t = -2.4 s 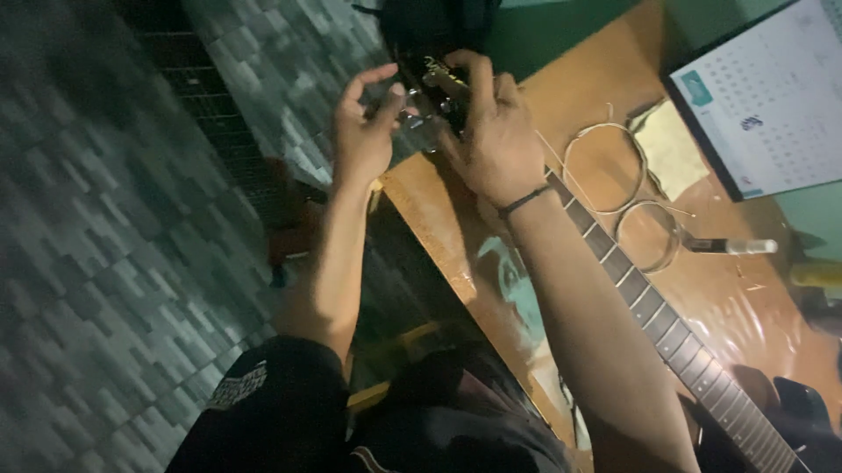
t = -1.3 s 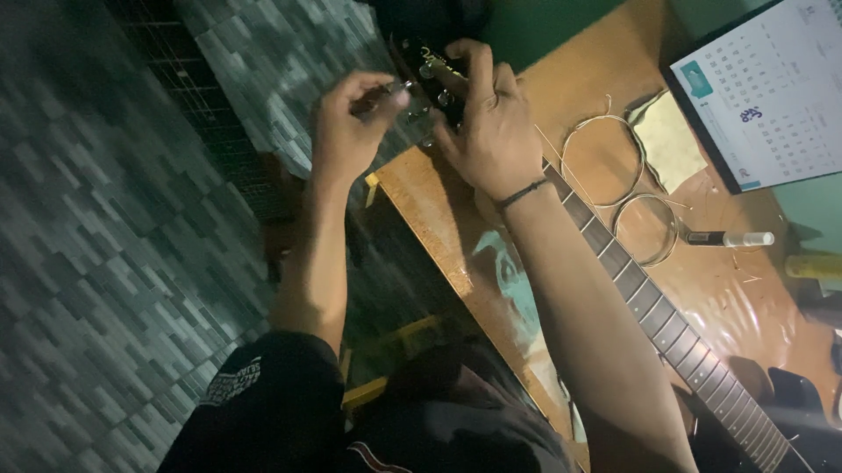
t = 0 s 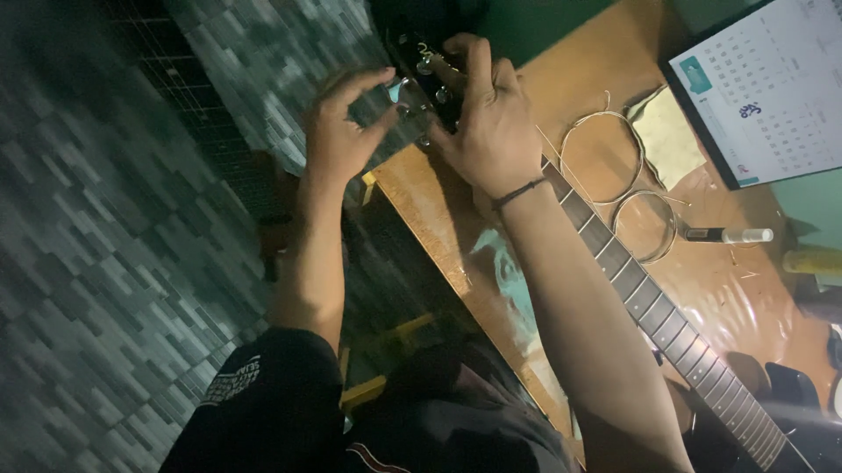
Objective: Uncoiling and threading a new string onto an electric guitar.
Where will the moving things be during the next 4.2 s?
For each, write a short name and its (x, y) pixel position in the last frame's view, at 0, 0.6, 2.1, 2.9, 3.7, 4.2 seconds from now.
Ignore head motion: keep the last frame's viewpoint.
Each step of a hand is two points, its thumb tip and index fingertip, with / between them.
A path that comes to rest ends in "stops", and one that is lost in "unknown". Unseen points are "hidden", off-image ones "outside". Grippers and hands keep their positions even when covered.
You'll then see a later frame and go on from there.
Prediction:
left hand: (402, 102)/(383, 76) (391, 77)/(395, 101) (399, 95)/(389, 93) (401, 94)/(393, 85) (399, 92)/(395, 87) (397, 76)/(395, 105)
right hand: (430, 114)/(456, 46) (434, 117)/(452, 51) (436, 116)/(451, 59) stops

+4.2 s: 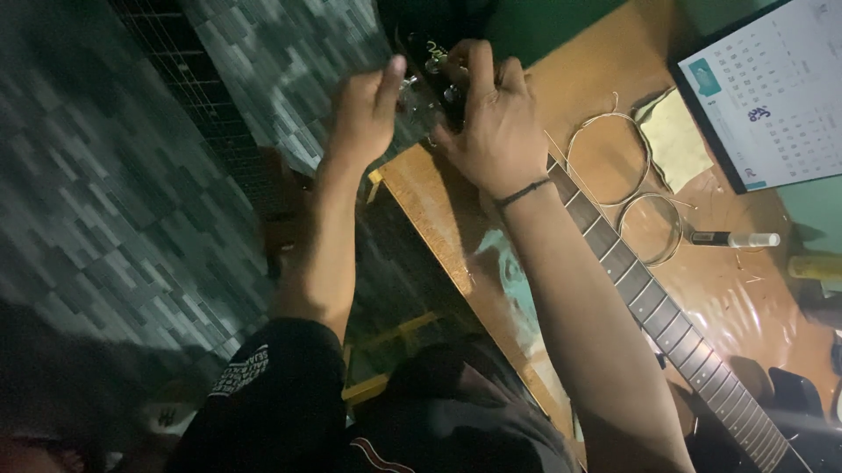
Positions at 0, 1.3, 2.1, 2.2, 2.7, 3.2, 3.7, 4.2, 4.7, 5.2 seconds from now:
left hand: (405, 77)/(402, 105) (410, 82)/(405, 72) (402, 97)/(395, 87) (403, 104)/(394, 74) (416, 79)/(423, 48) (434, 60)/(433, 52) (437, 66)/(438, 51) (426, 71)/(425, 53) (439, 72)/(435, 57) (432, 61)/(433, 56)
right hand: (435, 116)/(456, 62) (443, 111)/(453, 65) (432, 108)/(430, 52) (432, 109)/(430, 55) (429, 105)/(439, 42) (453, 96)/(450, 57) (461, 58)/(455, 59) (466, 57)/(438, 56) (475, 68)/(442, 55) (459, 105)/(451, 70)

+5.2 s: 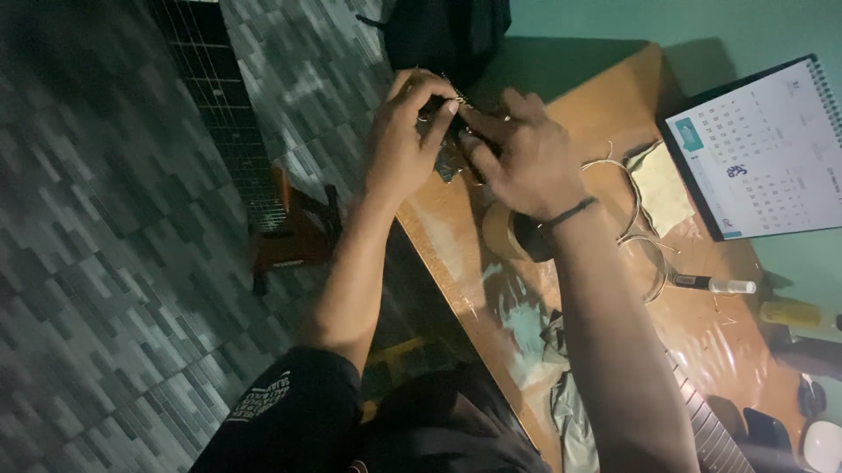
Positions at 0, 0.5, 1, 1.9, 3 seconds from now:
left hand: (453, 103)/(452, 97) (420, 134)/(424, 109) (415, 127)/(426, 101) (426, 117)/(418, 112) (412, 104)/(406, 139)
right hand: (472, 144)/(466, 110) (458, 157)/(464, 112) stops

